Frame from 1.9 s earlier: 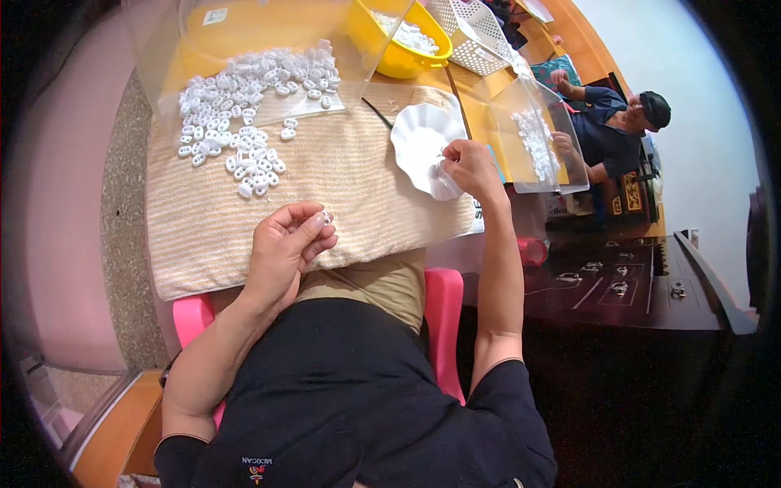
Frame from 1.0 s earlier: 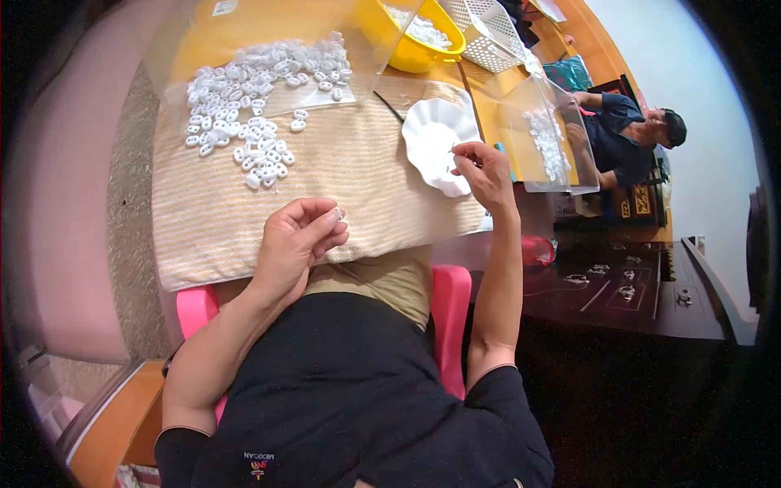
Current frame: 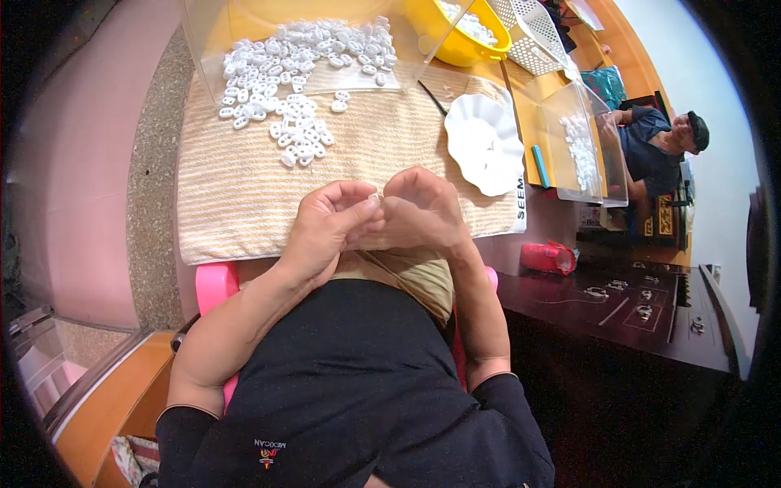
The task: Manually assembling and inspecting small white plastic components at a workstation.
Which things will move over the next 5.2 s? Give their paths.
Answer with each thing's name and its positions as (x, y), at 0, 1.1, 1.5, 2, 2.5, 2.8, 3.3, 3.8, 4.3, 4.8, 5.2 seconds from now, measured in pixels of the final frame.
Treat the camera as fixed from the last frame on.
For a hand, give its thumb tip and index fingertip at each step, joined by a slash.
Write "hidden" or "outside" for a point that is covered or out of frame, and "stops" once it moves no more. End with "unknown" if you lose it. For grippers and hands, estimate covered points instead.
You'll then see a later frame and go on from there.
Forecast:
small white plastic cord-lock plunger: (376, 196) (373, 193) (375, 195) (374, 196) (374, 200) (372, 202) (374, 194) (366, 186) stops
white oval two-hole plastic housing: hidden hidden hidden hidden hidden hidden hidden (329, 138) (340, 140) (351, 141) (353, 142)
tiny metal spring: (381, 193) (378, 189) (378, 191) (378, 191) (378, 195) (376, 197) (375, 192) (374, 186) (372, 180) stops
left hand: (373, 202)/(374, 194) (371, 200)/(370, 192) (370, 201)/(372, 192) (370, 201)/(372, 193) (373, 205)/(373, 197) (372, 207)/(374, 200) (371, 199)/(374, 191) (362, 191)/(364, 180) stops
right hand: (388, 203)/(388, 194) (385, 197)/(381, 195) (385, 197)/(381, 194) (384, 198)/(381, 197) (382, 200)/(379, 202) (379, 200)/(377, 205) (392, 187)/(382, 189) (345, 141)/(344, 131) (341, 149)/(347, 140) (365, 147)/(366, 143) (359, 145)/(356, 136)

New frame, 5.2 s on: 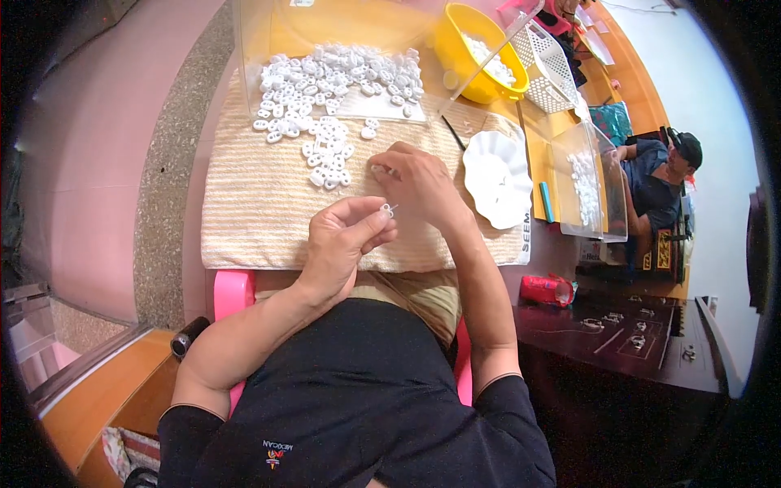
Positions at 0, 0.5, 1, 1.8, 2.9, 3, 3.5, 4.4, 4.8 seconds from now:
white oval two-hole plastic housing: (377, 168) (388, 183) (399, 198) (399, 205) (398, 213) (397, 215) (399, 215) (403, 224) (401, 224)
left hand: (382, 214)/(384, 205) (380, 214)/(382, 204) (378, 211)/(380, 204) (381, 215)/(384, 208) (387, 220)/(388, 214) (387, 221)/(388, 214) (388, 220)/(387, 214) (399, 227)/(392, 227) (400, 226)/(392, 229)
right hand: (383, 172)/(380, 163) (386, 179)/(384, 177) (400, 208)/(394, 195) (401, 216)/(393, 198) (401, 221)/(391, 203) (400, 223)/(390, 204) (400, 223)/(390, 207) (405, 235)/(395, 219) (399, 236)/(391, 220)

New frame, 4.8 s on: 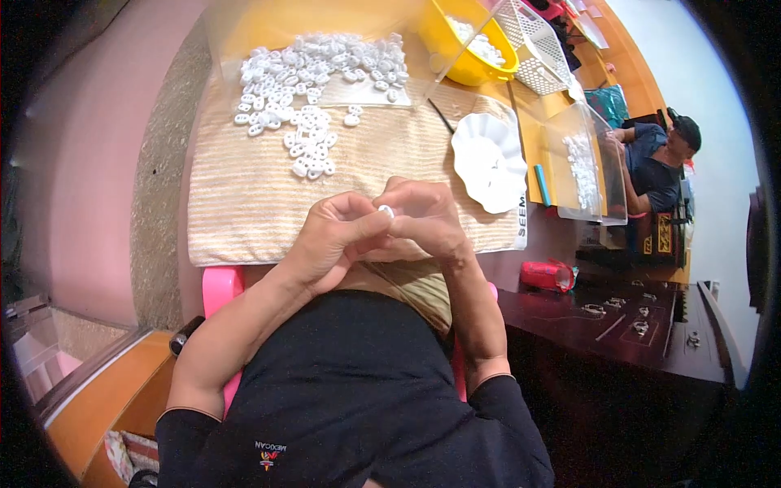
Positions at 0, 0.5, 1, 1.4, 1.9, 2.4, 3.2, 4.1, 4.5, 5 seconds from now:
white oval two-hole plastic housing: (351, 121) (351, 121) (351, 121) (351, 121) (353, 131) (357, 139) (371, 164) stops
small white plastic cord-lock plunger: hidden hidden hidden hidden hidden hidden (376, 143) (372, 177) (370, 194) (378, 210)
left hand: (384, 214)/(376, 217) (381, 208)/(379, 212) (377, 208)/(375, 212) (378, 209)/(378, 210) (383, 212)/(382, 213) (383, 213)/(381, 214) (374, 205)/(372, 207) (358, 192)/(359, 192) (359, 193)/(364, 193) (368, 202)/(371, 204)
right hand: (384, 225)/(376, 208) (464, 139)/(464, 131) (501, 65)/(505, 62) (368, 137)/(364, 124) (362, 138)/(362, 124) (364, 144)/(367, 138) (383, 153)/(383, 144) (367, 153)/(369, 151) (377, 196)/(375, 197) (404, 212)/(401, 209)

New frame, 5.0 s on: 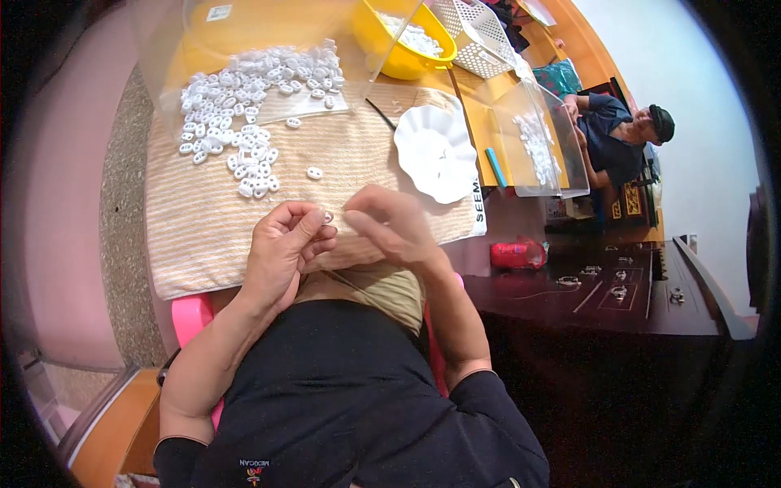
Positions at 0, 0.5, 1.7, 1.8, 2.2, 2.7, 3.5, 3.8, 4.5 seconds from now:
small white plastic cord-lock plunger: (327, 217) (333, 223) (338, 225) (342, 230) (352, 236) (346, 235) (336, 233) stops
left hand: (316, 212)/(320, 213) (324, 218)/(325, 215) (332, 227)/(336, 219) (335, 233)/(340, 224) (345, 229)/(353, 228) (339, 226)/(347, 232) (334, 223)/(340, 227) (334, 221)/(337, 226) (329, 221)/(331, 225)
right hand: (354, 215)/(351, 213) (450, 173)/(452, 168) (436, 174)/(434, 170) (425, 183)/(420, 179) (358, 228)/(352, 223) (352, 228)/(348, 226) (343, 225)/(342, 222) (342, 224)/(341, 221) (337, 225)/(334, 222)

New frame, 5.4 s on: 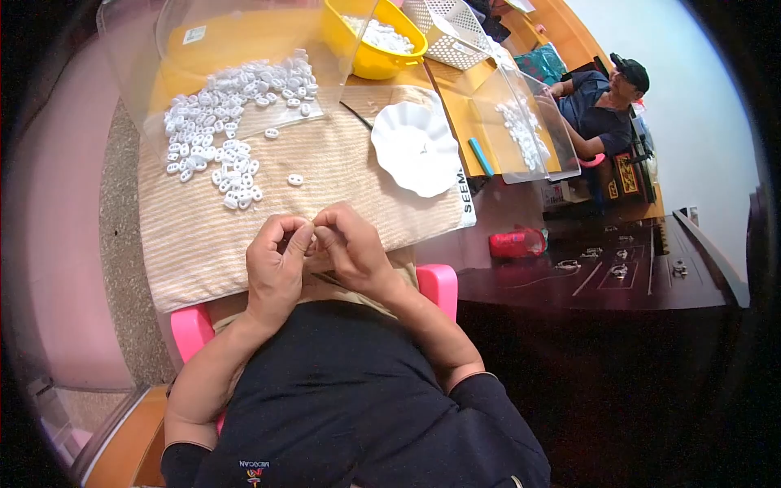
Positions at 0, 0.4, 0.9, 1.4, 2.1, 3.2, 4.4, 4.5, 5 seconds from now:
left hand: (310, 228)/(309, 230) (309, 228)/(307, 231) (312, 230)/(310, 234) (312, 229)/(313, 233) (312, 228)/(313, 228) (311, 226)/(315, 228) (315, 226)/(326, 218) (314, 228)/(325, 216) (318, 233)/(323, 222)
right hand: (321, 231)/(320, 225) (320, 231)/(322, 225) (322, 236)/(321, 232) (321, 236)/(323, 233) (318, 234)/(315, 232) (399, 181)/(402, 171) (336, 224)/(332, 219) stops

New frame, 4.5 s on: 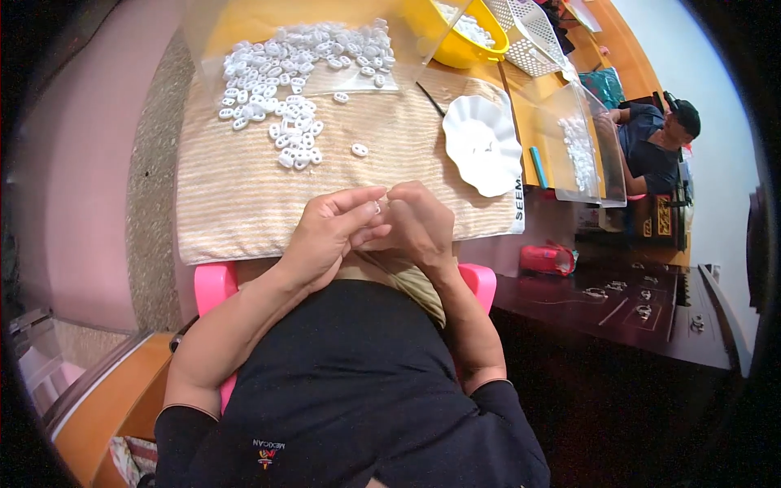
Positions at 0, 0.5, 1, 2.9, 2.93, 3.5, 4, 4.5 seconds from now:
small white plastic cord-lock plunger: (377, 207) (379, 206) (379, 208) (379, 210) (379, 210) (378, 209) (374, 198) (368, 193)
left hand: (373, 203)/(384, 194) (375, 210)/(380, 200) (375, 208)/(380, 200) (376, 213)/(381, 202) (376, 213)/(381, 202) (376, 211)/(380, 201) (369, 202)/(373, 193) (364, 196)/(366, 186)
right hand: (394, 204)/(391, 198) (391, 206)/(389, 202) (391, 207)/(390, 206) (388, 209)/(387, 210) (387, 209)/(387, 210) (389, 207)/(386, 207) (396, 175)/(392, 174) (366, 160)/(371, 151)

